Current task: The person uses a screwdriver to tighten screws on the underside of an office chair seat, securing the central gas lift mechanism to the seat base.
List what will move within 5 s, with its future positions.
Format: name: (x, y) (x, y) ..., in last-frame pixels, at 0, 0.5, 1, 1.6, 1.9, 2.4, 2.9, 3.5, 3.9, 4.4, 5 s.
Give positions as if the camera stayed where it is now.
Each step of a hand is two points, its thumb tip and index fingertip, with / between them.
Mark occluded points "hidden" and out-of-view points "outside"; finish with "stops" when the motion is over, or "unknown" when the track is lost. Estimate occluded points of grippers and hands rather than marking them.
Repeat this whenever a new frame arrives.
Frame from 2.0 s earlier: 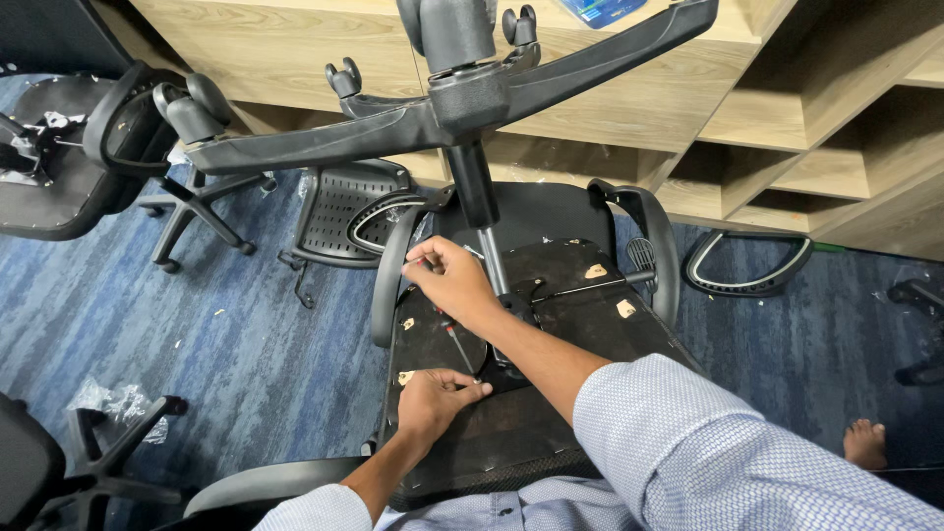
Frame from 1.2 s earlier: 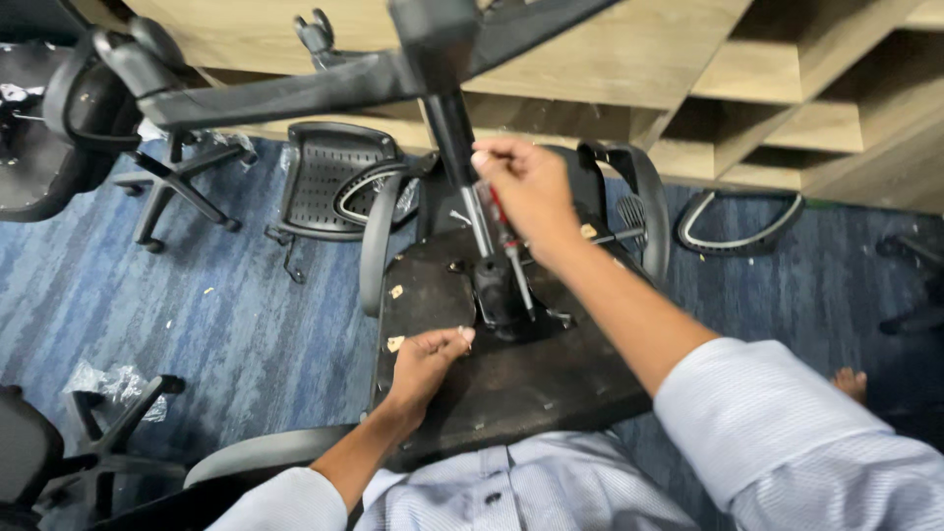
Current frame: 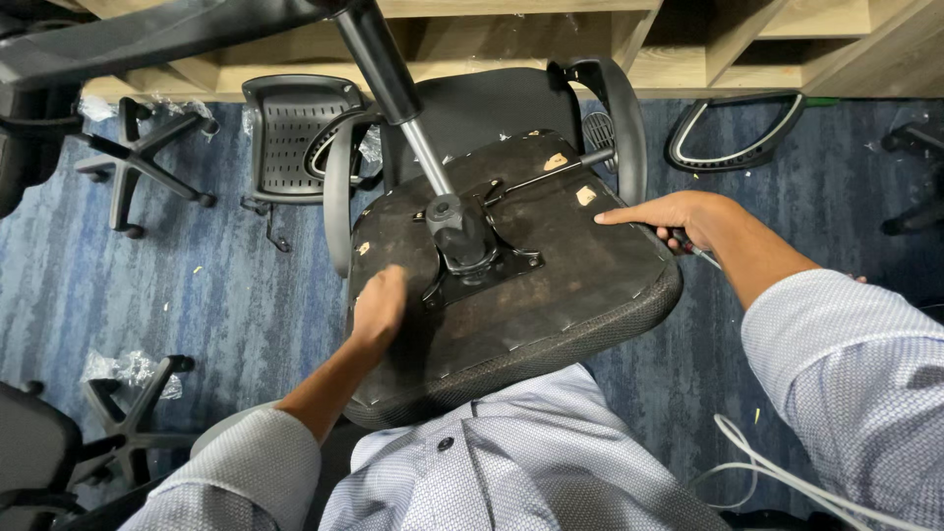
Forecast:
red and black screwdriver: (689, 246) (694, 270) (696, 297) (637, 241) (603, 208) (579, 202) (566, 191) (547, 189) (531, 190) (523, 192) (512, 205)
black office chair seat with gas lift and wheeled base: (456, 226) (456, 228) (467, 230) (477, 222) (457, 234) stops
left hand: (393, 267)/(399, 285) (432, 275)/(418, 286) (436, 279)/(420, 271) (416, 263)/(414, 285) (469, 273)/(483, 289) (518, 280)/(518, 274) (525, 272)/(525, 256) (526, 277)/(527, 264) (533, 279)/(524, 266) (531, 277)/(523, 271) (526, 281)/(526, 273)
right hand: (601, 221)/(639, 241) (604, 232)/(640, 251) (615, 254)/(648, 278) (627, 246)/(671, 252) (569, 130)/(568, 143) (566, 121)/(570, 131) (556, 120)/(565, 113) (535, 126)/(550, 109) (514, 130)/(529, 105) (504, 141)/(519, 112) (492, 162)/(507, 127)

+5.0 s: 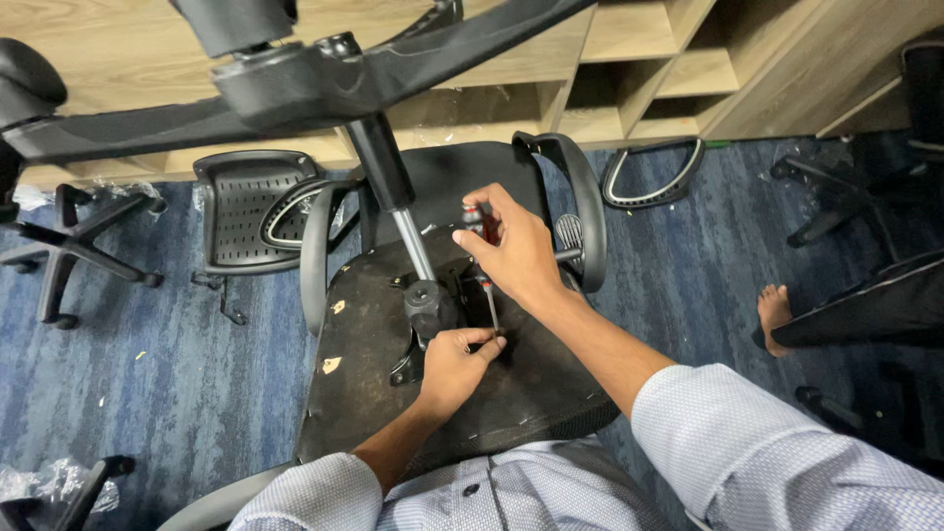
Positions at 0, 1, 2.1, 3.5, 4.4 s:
right hand: (461, 237)/(472, 205) (456, 231)/(465, 205) (445, 228)/(460, 206) stops

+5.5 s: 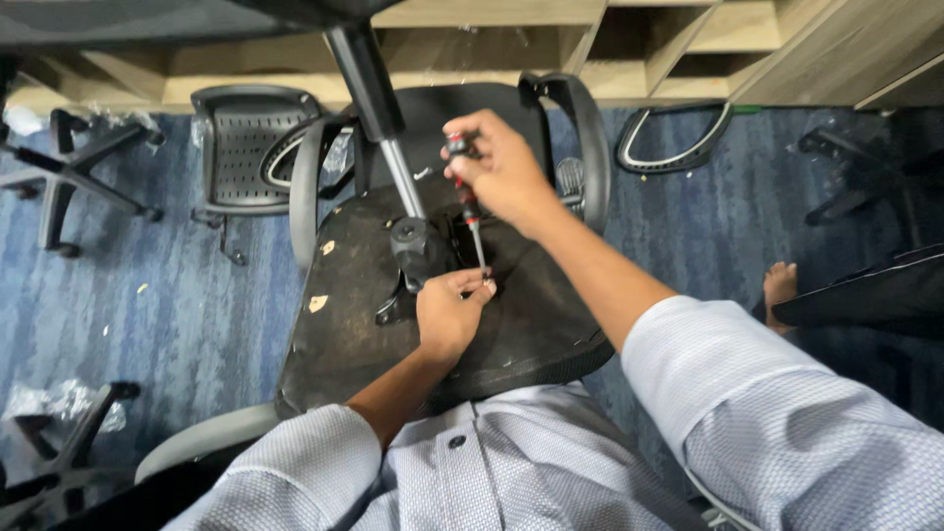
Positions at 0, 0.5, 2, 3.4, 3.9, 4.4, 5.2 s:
left hand: (492, 284)/(485, 270) (498, 289)/(488, 278) (449, 273)/(415, 255) (444, 275)/(417, 255) (446, 276)/(417, 258) (447, 280)/(401, 279) (495, 295)/(482, 289)
right hand: (455, 166)/(450, 132) (445, 171)/(454, 133) (456, 166)/(460, 130) (443, 176)/(453, 141) (450, 172)/(466, 139) stops

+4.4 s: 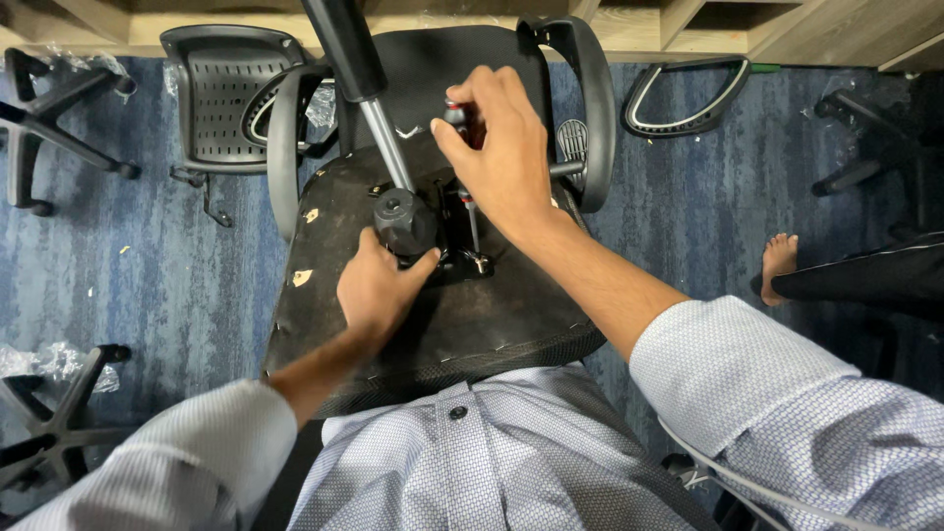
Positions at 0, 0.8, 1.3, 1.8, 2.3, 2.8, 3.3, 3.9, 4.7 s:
left hand: (435, 257)/(386, 254) (486, 274)/(473, 267) (487, 274)/(475, 268) (482, 263)/(473, 264) stops
right hand: (440, 126)/(459, 102) (439, 122)/(456, 102) (437, 120)/(464, 107) (438, 125)/(468, 111) (429, 140)/(446, 117) (432, 129)/(457, 111) (433, 132)/(457, 109) (426, 128)/(437, 105) (435, 133)/(439, 97)

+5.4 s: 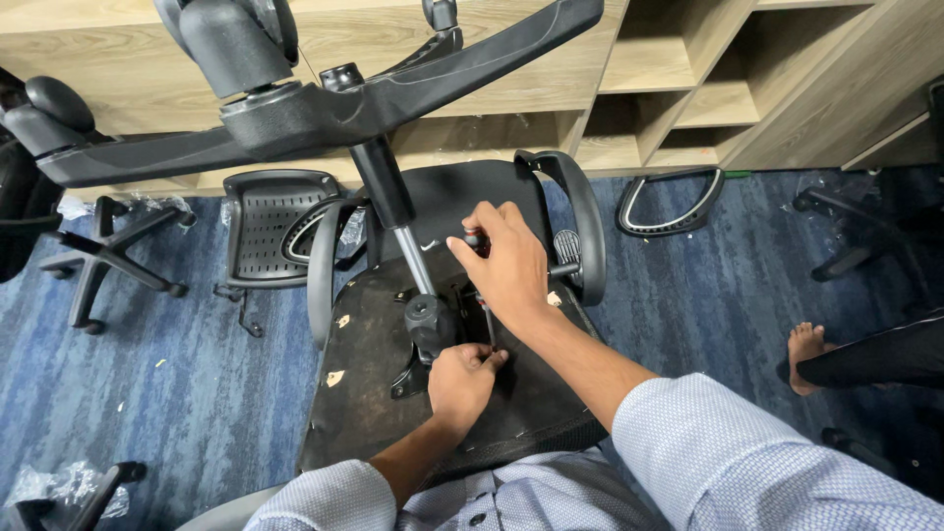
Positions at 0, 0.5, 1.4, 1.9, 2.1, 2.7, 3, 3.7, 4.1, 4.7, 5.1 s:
right hand: (455, 244)/(471, 228) (456, 244)/(462, 222) (450, 239)/(454, 226) (448, 234)/(453, 222) (445, 240)/(458, 228) (436, 244)/(445, 232) (434, 247)/(444, 233) (435, 235)/(442, 226) (451, 231)/(457, 224) stops

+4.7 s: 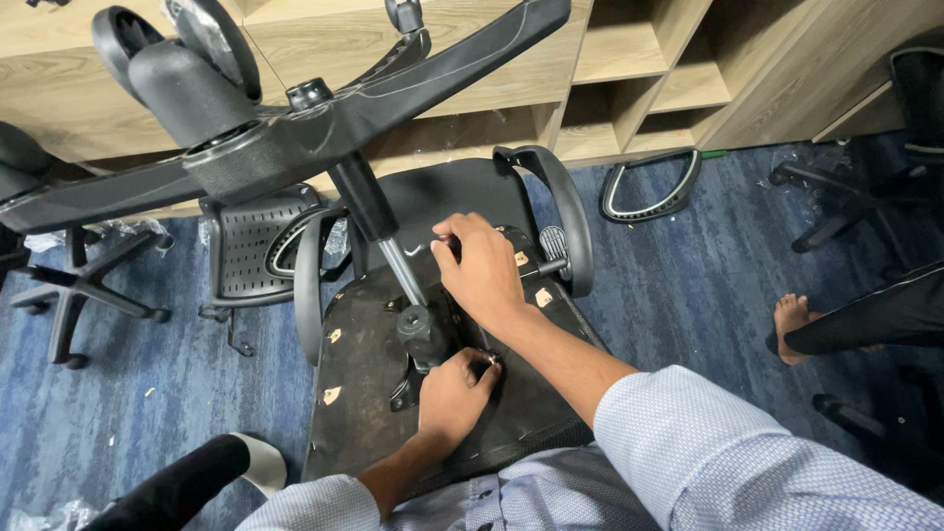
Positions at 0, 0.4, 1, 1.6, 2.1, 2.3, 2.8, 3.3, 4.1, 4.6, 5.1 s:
right hand: (438, 244)/(443, 232) (436, 241)/(440, 231) (427, 252)/(438, 240) (423, 258)/(432, 247) (427, 255)/(435, 244) (433, 243)/(439, 235) (441, 237)/(447, 227) (433, 245)/(438, 233) (438, 243)/(447, 236) (457, 251)/(466, 236) (465, 254)/(463, 233)

